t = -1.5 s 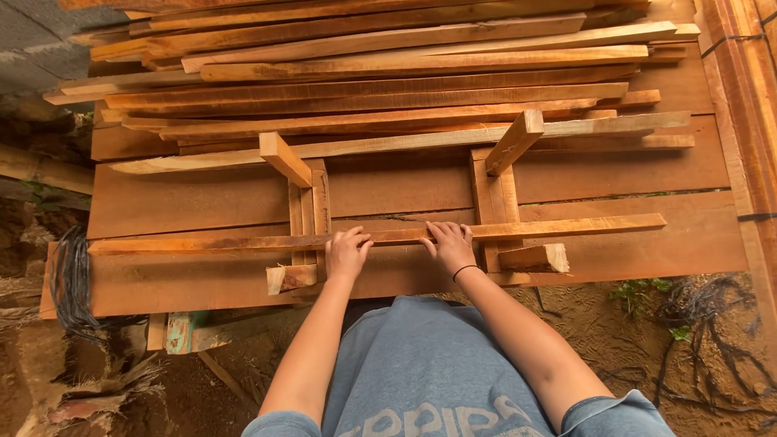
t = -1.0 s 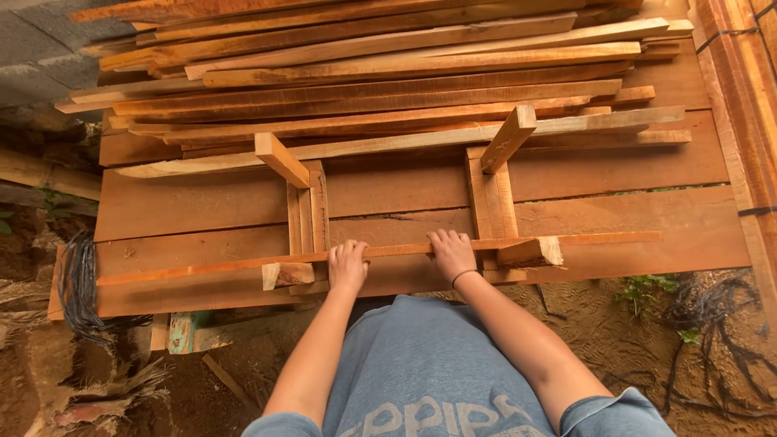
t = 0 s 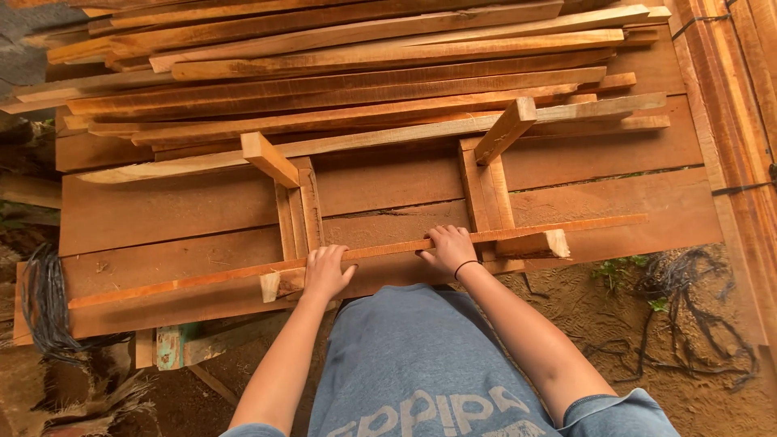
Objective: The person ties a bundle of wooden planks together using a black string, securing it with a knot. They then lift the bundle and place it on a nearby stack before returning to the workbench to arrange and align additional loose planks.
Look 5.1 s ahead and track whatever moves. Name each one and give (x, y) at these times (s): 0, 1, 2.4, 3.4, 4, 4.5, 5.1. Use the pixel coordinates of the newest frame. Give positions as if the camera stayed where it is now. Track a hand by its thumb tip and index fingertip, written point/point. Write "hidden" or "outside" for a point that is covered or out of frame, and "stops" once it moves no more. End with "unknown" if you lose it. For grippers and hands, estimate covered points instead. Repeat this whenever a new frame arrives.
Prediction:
pale pointed wooden plank: (376, 137) (376, 137) (390, 146) (375, 190) (372, 198) (369, 204) (367, 209)
left hand: (351, 267)/(347, 249) (369, 192)/(361, 186) (354, 163)/(346, 145) (356, 201)/(359, 189) (368, 204)/(359, 193) (367, 214)/(356, 204) (363, 217)/(357, 209)
right hand: (423, 253)/(428, 240) (414, 186)/(422, 176) (446, 147)/(446, 125) (412, 195)/(417, 182) (403, 199)/(409, 183) (406, 211)/(416, 196) (407, 207)/(414, 195)

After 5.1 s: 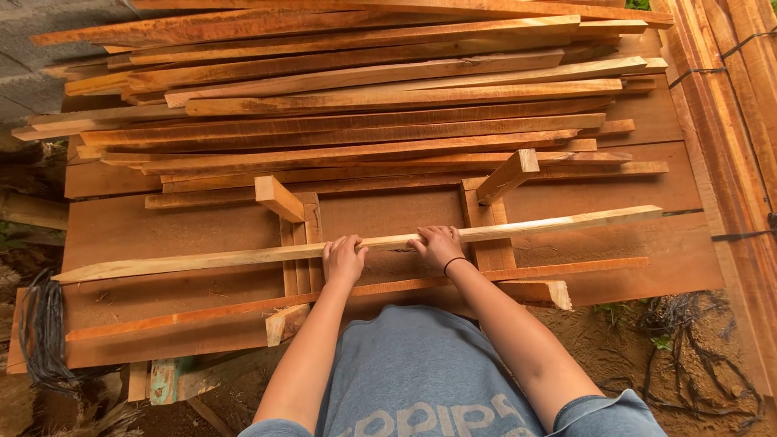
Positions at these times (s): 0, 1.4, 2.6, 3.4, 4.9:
pale pointed wooden plank: (370, 243) (369, 272) stops
short reddish wooden plank with angled tip: (362, 151) (362, 151) (362, 151) (385, 135) (376, 223)
left hand: (366, 250)/(360, 241) (358, 275)/(352, 267) (360, 208)/(355, 204) (346, 154)/(346, 137) (360, 235)/(362, 223)
right hand: (410, 242)/(417, 230) (419, 266)/(427, 257) (409, 192)/(420, 187) (422, 142)/(428, 120) (424, 224)/(428, 215)

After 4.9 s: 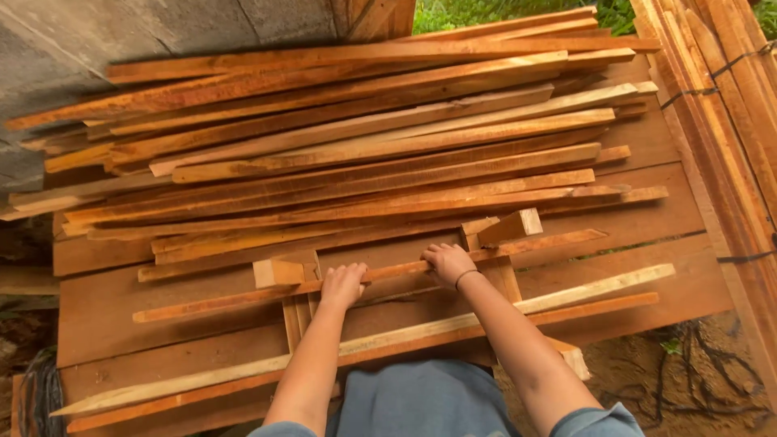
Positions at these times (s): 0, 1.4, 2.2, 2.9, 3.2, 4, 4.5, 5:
short reddish wooden plank with angled tip: (376, 274) (380, 293) (385, 318) (382, 323) stops
long orange-brown wooden plank: (352, 209) (352, 209) (352, 209) (352, 209) (352, 209) (354, 201) (345, 204) (385, 272)
left hand: (361, 287)/(362, 275) (377, 286)/(369, 288) (376, 316)/(366, 311) (376, 319)/(364, 317) (370, 306)/(360, 315) (333, 217)/(335, 204) (327, 213)/(326, 199) (347, 277)/(346, 257)
right hand: (425, 273)/(428, 262) (418, 280)/(427, 274) (424, 303)/(436, 299) (422, 317)/(434, 303) (420, 304)/(432, 298) (422, 214)/(423, 192) (420, 200)/(419, 183) (445, 254)/(445, 233)

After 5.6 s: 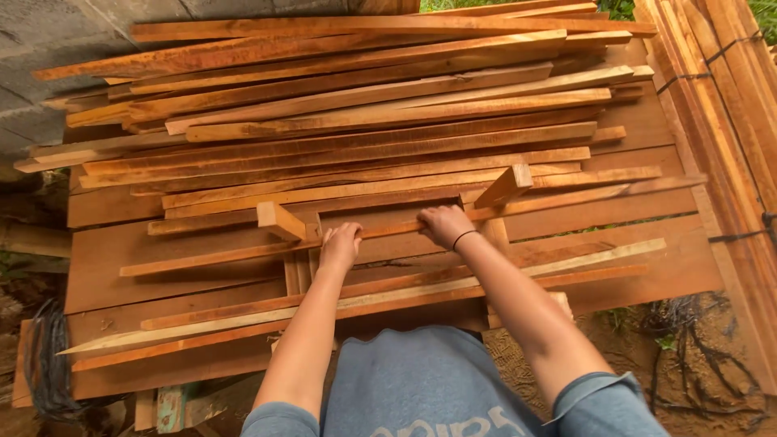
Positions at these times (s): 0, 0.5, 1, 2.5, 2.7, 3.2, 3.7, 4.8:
long orange-brown wooden plank: (395, 229) (386, 240) (387, 246) (387, 277) (386, 272) (382, 273) (378, 278) (370, 281)
left hand: (359, 241)/(361, 228) (371, 237)/(364, 240) (374, 253)/(364, 242) (389, 321)/(362, 269) (371, 314)/(362, 267) (370, 318)/(361, 272) (370, 321)/(360, 275) (365, 322)/(357, 274)
right hand: (422, 232)/(423, 220) (411, 233)/(423, 235) (414, 249)/(425, 236) (419, 316)/(424, 261) (427, 308)/(425, 258) (423, 308)/(420, 259) (421, 309)/(422, 262) (418, 312)/(419, 265)

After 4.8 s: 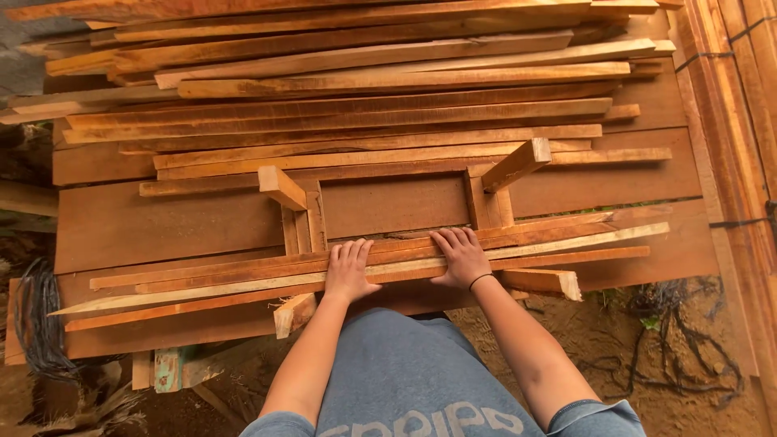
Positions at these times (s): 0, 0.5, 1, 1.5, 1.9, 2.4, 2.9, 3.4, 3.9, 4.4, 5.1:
long orange-brown wooden plank: (384, 248) (402, 236) stops
long dark brown wooden plank: (346, 104) (346, 104) (346, 104) (390, 112) (425, 119) (424, 167) (415, 193) (409, 197) (404, 212) (402, 222) (402, 233)
left hand: (376, 289)/(370, 241) (387, 234)/(375, 229) (379, 115)/(369, 102) (367, 131)/(364, 120) (401, 137)/(399, 119) (408, 180)/(398, 167) (394, 204)/(392, 195) (404, 204)/(391, 196) (394, 218)/(384, 207) (392, 219)/(380, 222) (392, 242)/(383, 224)
right hand: (431, 280)/(433, 233) (424, 226)/(431, 214) (427, 118)/(441, 96) (427, 122)/(436, 104) (443, 132)/(455, 117) (455, 178)/(471, 167) (432, 201)/(438, 189) (425, 189)/(435, 194) (420, 213)/(428, 202) (421, 214)/(433, 217) (431, 230)/(439, 220)

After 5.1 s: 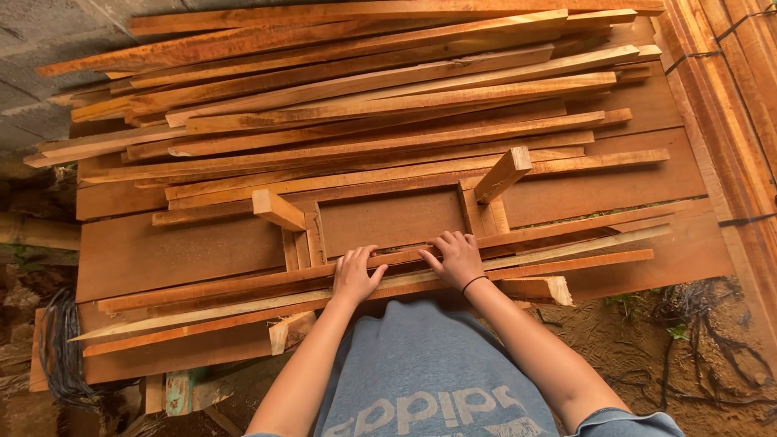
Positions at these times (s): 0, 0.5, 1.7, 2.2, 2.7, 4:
long dark brown wooden plank: (395, 259) (395, 265) (399, 287) stops
long golden-brown wooden plank: (348, 149) (348, 149) (348, 149) (348, 149) (348, 149) (367, 142)
left hand: (385, 268)/(376, 250) (381, 278)/(375, 262) (377, 303)/(378, 286) (384, 280)/(377, 276) (368, 269)/(356, 263) (350, 162)/(350, 148)
right hand: (423, 254)/(431, 244) (427, 273)/(432, 252) (439, 293)/(438, 278) (431, 273)/(436, 265) (441, 247)/(454, 246) (417, 149)/(421, 128)

